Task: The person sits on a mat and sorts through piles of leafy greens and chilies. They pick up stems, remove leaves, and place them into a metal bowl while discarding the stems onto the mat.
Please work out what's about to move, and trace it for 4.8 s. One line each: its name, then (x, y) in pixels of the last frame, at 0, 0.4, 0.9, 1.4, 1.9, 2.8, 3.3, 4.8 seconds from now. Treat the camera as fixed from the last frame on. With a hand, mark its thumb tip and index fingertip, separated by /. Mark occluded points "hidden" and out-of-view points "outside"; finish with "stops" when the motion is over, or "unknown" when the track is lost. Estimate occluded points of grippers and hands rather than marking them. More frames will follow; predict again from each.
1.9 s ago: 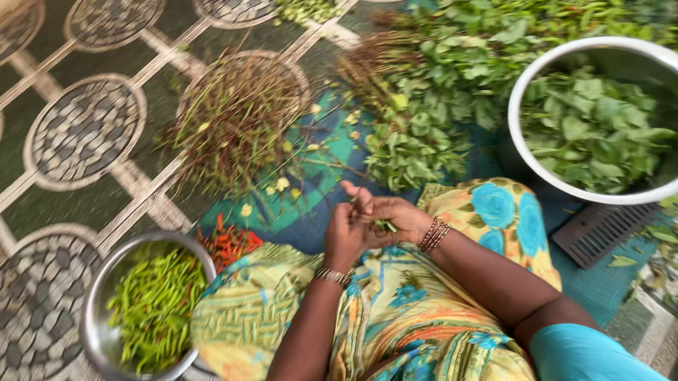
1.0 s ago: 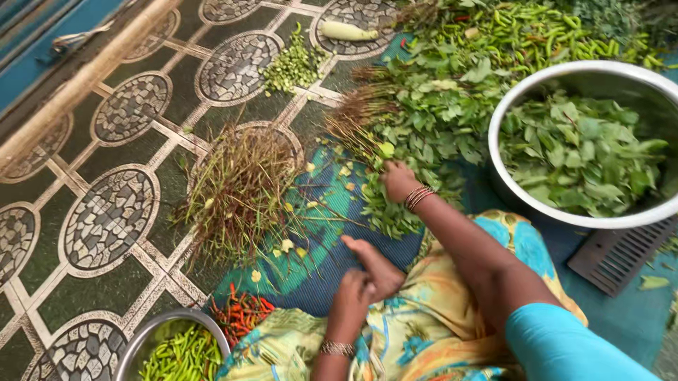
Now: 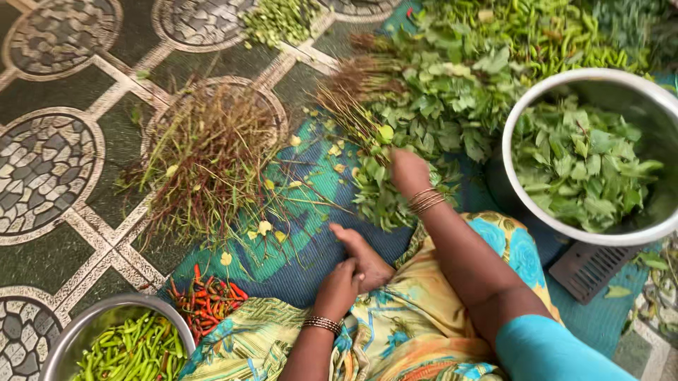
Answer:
leafy green stem: hidden (403, 150) (382, 157) (346, 244) (345, 253) (274, 236) hidden hidden
left hand: (361, 276)/(356, 266) (362, 280)/(357, 266) (364, 267)/(363, 256) (339, 257)/(354, 257) (351, 269)/(353, 271) (285, 245)/(280, 232) (324, 251)/(319, 241) (279, 251)/(291, 235)
right hand: (392, 169)/(390, 164) (421, 148)/(427, 148) (401, 169)/(401, 167) (346, 255)/(341, 239) (344, 264)/(341, 258) (507, 171)/(509, 160) (420, 189)/(425, 175) (344, 296)/(335, 274)

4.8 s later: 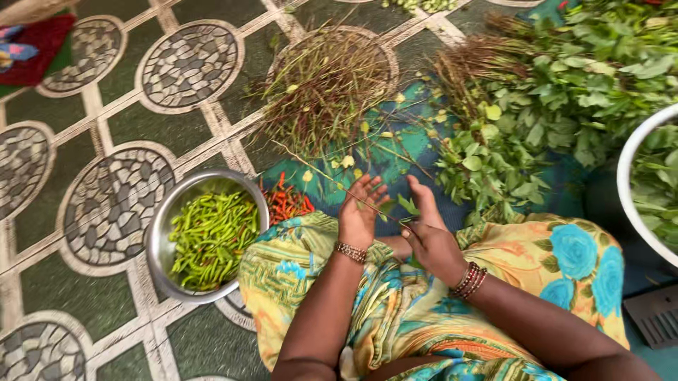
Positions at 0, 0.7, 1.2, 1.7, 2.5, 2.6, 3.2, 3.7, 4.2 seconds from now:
leafy green stem: (366, 203) (373, 204) (399, 215) (377, 210) (389, 205) (389, 204) (373, 201) (327, 200) (346, 206)
left hand: (352, 186)/(366, 176) (368, 192)/(375, 191) (397, 207)/(400, 208) (369, 192)/(371, 193) (370, 186)/(376, 188) (370, 185)/(375, 187) (358, 182)/(363, 183) (305, 176)/(309, 180) (329, 179)/(335, 182)
right hand: (406, 230)/(405, 208) (443, 216)/(438, 211) (407, 220)/(402, 214) (426, 217)/(426, 214) (417, 216)/(411, 214) (414, 225)/(402, 222) (394, 230)/(403, 178) (401, 216)/(398, 179) (398, 227)/(393, 199)

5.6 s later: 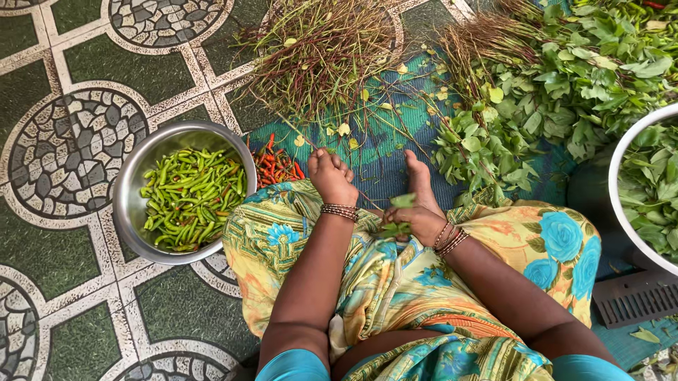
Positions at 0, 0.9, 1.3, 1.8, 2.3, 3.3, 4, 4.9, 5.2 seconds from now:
leafy green stem: (344, 180) (346, 175) (272, 165) (321, 55) hidden hidden hidden hidden hidden
leafy green stem: hidden hidden hidden hidden hidden (415, 189) (417, 185) (387, 183) (386, 184)
left hand: (321, 149)/(328, 153) (335, 154)/(342, 156) (264, 159)/(268, 156) (346, 69)/(313, 43) (402, 163)/(398, 160) (408, 164)/(411, 165) (417, 167)/(422, 169) (378, 145)/(381, 149) (368, 143)/(370, 147)
right hand: (393, 216)/(408, 153) (396, 217)/(412, 156) (514, 183)/(561, 157) (667, 182)/(666, 179) (517, 159)/(523, 162) (445, 192)/(439, 183) (435, 192)/(427, 193) (424, 220)/(411, 217) (413, 220)/(409, 180)

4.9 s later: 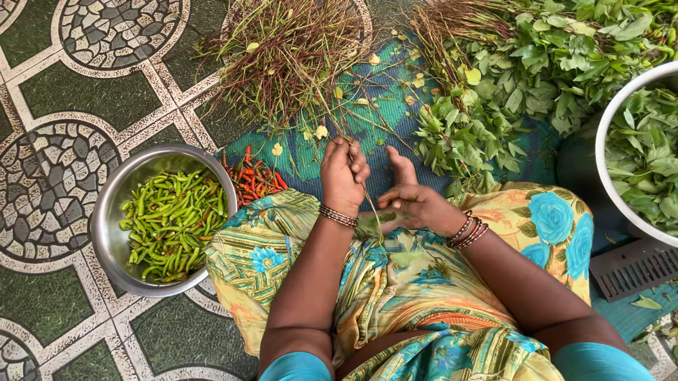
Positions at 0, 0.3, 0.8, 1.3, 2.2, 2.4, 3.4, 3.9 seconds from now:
leafy green stem: (358, 178) (356, 180) (347, 173) (340, 166) (340, 164) (341, 164) (315, 158) (339, 163)
left hand: (343, 139)/(347, 143) (332, 139)/(335, 143) (315, 139)/(319, 141) (310, 137)/(316, 138) (308, 138)/(314, 139) (308, 139)/(314, 140) (291, 139)/(293, 139) (304, 131)/(304, 133)
right hand: (401, 210)/(387, 209) (388, 213)/(378, 173) (389, 216)/(386, 168) (385, 214)/(394, 150) (386, 218)/(384, 182) (380, 224)/(390, 170) (561, 142)/(560, 131) (383, 197)/(390, 148)

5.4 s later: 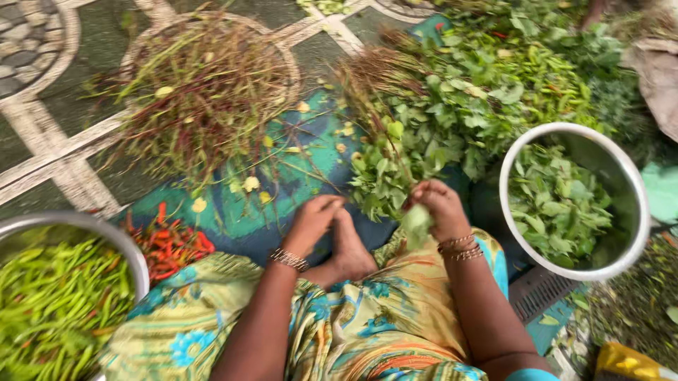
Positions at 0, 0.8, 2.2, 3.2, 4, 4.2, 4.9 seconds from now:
leafy green stem: (403, 169) (321, 220) (301, 196) (336, 206) (361, 212) (381, 201) (355, 203)
left hand: (337, 202)/(342, 200) (317, 195)/(321, 203) (315, 197)/(323, 200) (342, 216)/(342, 221) (351, 229)/(353, 233) (352, 231)/(350, 229) (348, 227)/(350, 222)
right hand: (419, 195)/(415, 196) (342, 248)/(334, 247) (341, 237)/(336, 233) (341, 252)/(339, 249) (354, 231)/(357, 234) (352, 235)/(357, 238) (341, 243)/(338, 241)

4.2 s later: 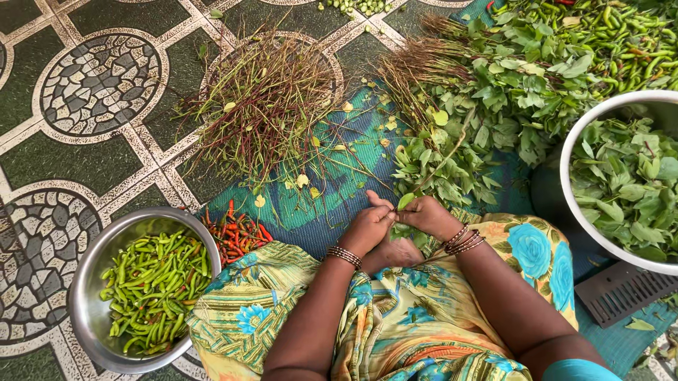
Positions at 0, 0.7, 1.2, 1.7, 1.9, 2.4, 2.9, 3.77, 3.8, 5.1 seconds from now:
leafy green stem: (424, 185) (397, 188) (366, 187) (409, 189) (401, 182) (389, 183) hidden hidden hidden hidden
left hand: (394, 215)/(393, 213) (390, 211)/(393, 206) (374, 198)/(375, 200) (388, 215)/(389, 207) (394, 213)/(395, 208) (385, 203)/(391, 201) outside (389, 245)/(388, 221) (389, 244)/(387, 222) (378, 232)/(372, 224)
right hand: (396, 219)/(401, 222) (385, 226)/(382, 225) (382, 236)/(382, 234) (400, 212)/(400, 211) (402, 212)/(398, 209) (392, 218)/(396, 213) (417, 203)/(415, 192) (383, 203)/(377, 185) (387, 203)/(387, 180) (414, 169)/(405, 156)

